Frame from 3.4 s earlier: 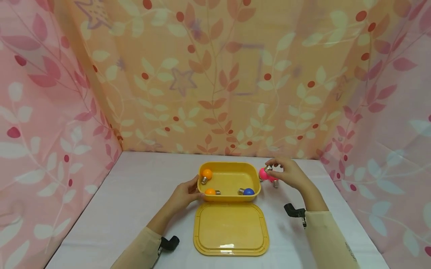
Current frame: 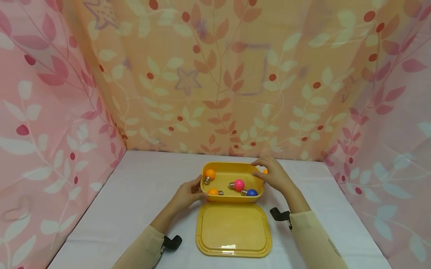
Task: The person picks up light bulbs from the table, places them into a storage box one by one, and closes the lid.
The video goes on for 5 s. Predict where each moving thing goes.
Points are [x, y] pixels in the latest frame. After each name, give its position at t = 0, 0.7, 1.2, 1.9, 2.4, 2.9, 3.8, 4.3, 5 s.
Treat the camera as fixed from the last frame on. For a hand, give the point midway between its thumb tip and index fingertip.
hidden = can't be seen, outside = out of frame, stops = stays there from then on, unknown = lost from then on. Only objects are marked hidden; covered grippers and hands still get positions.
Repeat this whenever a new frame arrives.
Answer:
right hand: [252, 170] [259, 177] [267, 175] [281, 172] [280, 177] [279, 182] [278, 183] [277, 184] [278, 176]

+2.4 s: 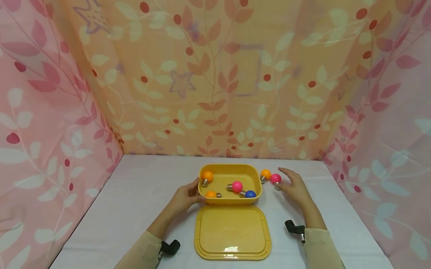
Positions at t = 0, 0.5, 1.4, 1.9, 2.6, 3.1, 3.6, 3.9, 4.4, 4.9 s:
pink light bulb: [276, 179] [276, 180] [276, 181] [277, 181] [277, 176] [274, 173] [265, 167] [256, 164] [236, 162] [225, 167]
right hand: [278, 177] [277, 182] [276, 184] [275, 184] [276, 177] [272, 174] [264, 170] [254, 167] [235, 166] [223, 171]

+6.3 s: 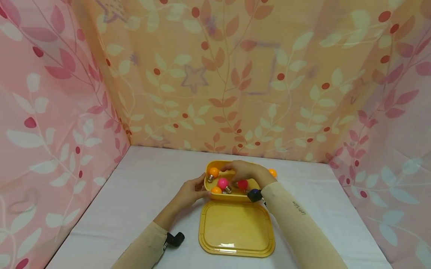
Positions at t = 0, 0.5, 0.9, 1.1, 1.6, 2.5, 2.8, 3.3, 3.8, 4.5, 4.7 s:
right hand: [225, 178] [228, 168] [235, 164] [240, 163] [255, 166] [274, 168] [273, 170] [271, 175] stops

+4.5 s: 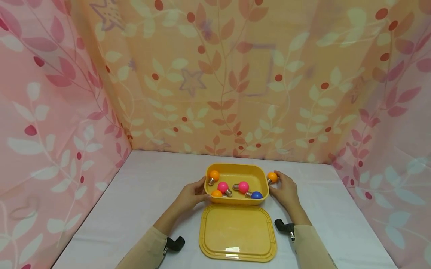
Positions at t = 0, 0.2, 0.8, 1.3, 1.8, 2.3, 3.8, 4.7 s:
orange light bulb: [272, 178] [271, 177] [273, 177] [274, 174] [275, 172] [268, 171] [253, 176] [256, 181]
right hand: [271, 179] [270, 179] [272, 178] [273, 175] [274, 173] [267, 173] [253, 179] [254, 175]

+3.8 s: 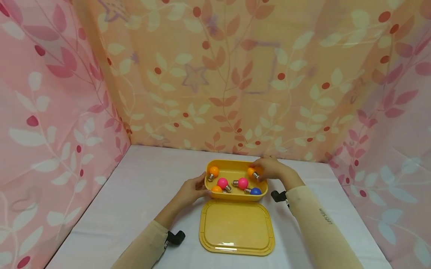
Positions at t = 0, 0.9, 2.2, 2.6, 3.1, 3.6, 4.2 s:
left hand: [209, 182] [209, 183] [208, 181] [205, 186] [203, 195] [202, 205] [202, 216]
right hand: [253, 175] [254, 172] [271, 187] [273, 193] [277, 201] [277, 207] [275, 217]

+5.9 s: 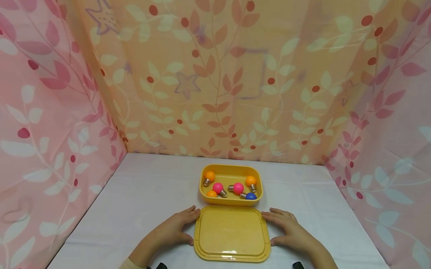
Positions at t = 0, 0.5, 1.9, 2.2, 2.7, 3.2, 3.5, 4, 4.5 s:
yellow box lid: [232, 234] [234, 234] [236, 217] [237, 217] [235, 207] [232, 204] stops
left hand: [197, 228] [197, 228] [196, 211] [197, 213] [196, 213] [193, 208] [192, 205] [192, 204] [195, 207]
right hand: [265, 231] [268, 230] [270, 219] [271, 218] [271, 221] [269, 218] [269, 213] stops

